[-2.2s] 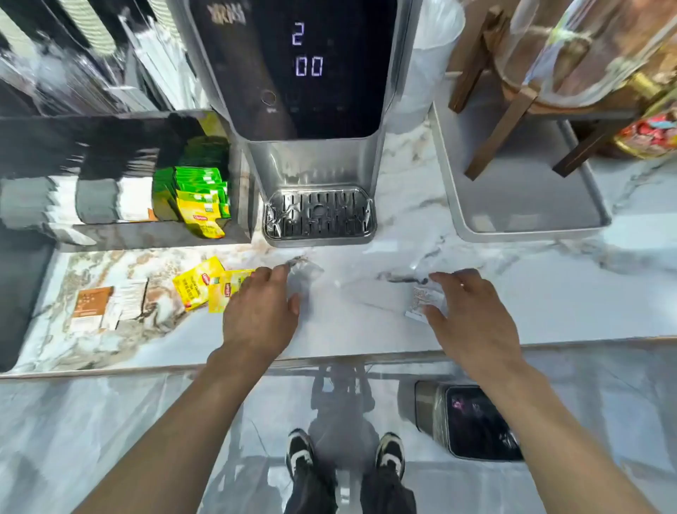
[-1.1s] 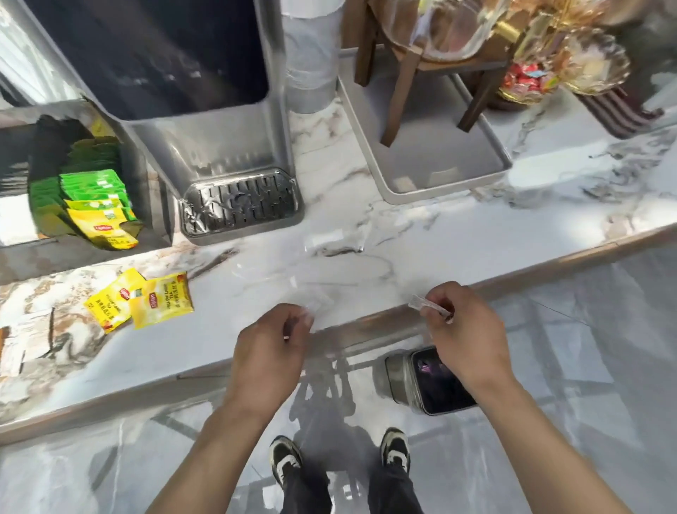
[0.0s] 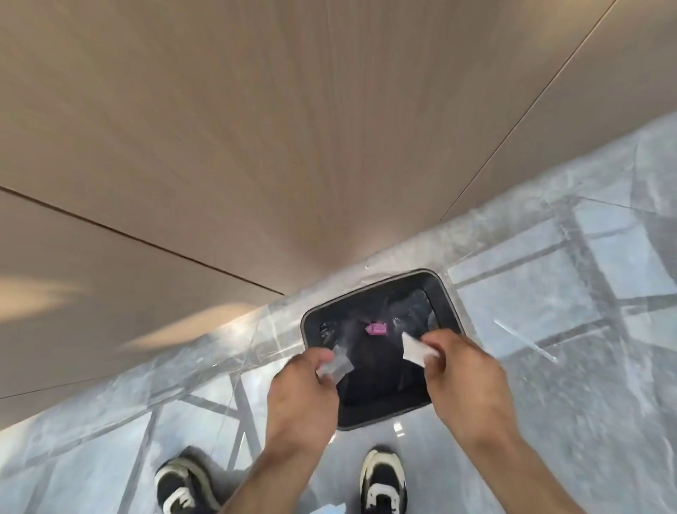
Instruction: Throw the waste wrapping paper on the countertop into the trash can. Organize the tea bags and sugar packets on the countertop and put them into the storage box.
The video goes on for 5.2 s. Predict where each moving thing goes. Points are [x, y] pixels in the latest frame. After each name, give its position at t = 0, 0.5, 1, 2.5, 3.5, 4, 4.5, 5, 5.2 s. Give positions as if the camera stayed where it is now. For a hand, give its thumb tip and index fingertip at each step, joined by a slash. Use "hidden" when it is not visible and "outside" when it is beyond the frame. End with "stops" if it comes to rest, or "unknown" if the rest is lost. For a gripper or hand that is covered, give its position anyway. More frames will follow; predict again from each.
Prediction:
white paper wrapper: [417, 350] [367, 340] [367, 340] hidden hidden hidden hidden hidden hidden
left hand: [320, 370]/[332, 347] [286, 389]/[275, 353] unknown
right hand: [430, 352]/[422, 334] [455, 380]/[462, 345] unknown

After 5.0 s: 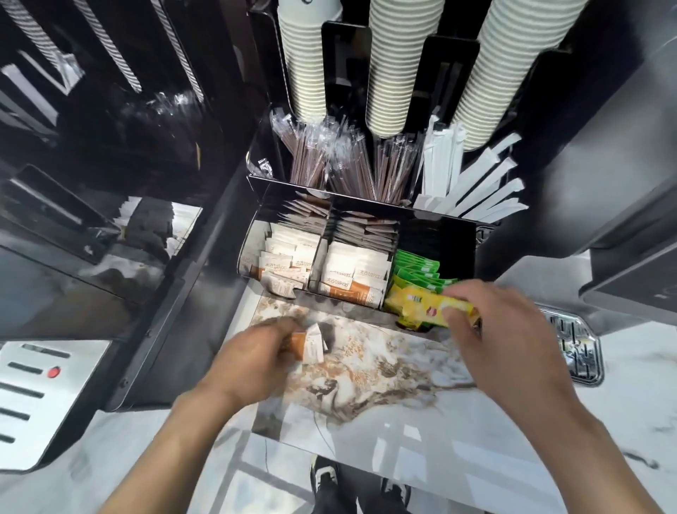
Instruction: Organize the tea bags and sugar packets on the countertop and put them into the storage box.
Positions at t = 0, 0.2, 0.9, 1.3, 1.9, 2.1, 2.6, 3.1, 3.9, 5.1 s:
yellow tea bags: [436, 308] [416, 301] [423, 313] [420, 314] [402, 312] [409, 313] stops
white and brown sugar packets: [308, 343] [276, 289] [295, 269] [280, 275] [291, 276] [295, 273] [299, 273] [299, 277] [293, 276] [280, 271]
left hand: [291, 355]/[305, 335] [259, 299]/[270, 282] [274, 272]/[295, 248] [248, 323]/[258, 299] [273, 287]/[285, 274] [269, 268]/[285, 265] [275, 269]/[300, 265] [293, 261]/[302, 253] [267, 268]/[282, 268] [293, 311]/[295, 264]
right hand: [450, 310]/[444, 302] [435, 299]/[431, 293] [461, 317]/[456, 293] [446, 320]/[446, 298] [425, 312]/[412, 299] [441, 314]/[425, 305] [438, 318]/[429, 305] [428, 317]/[419, 305] [435, 315]/[424, 302] [428, 321]/[421, 300]

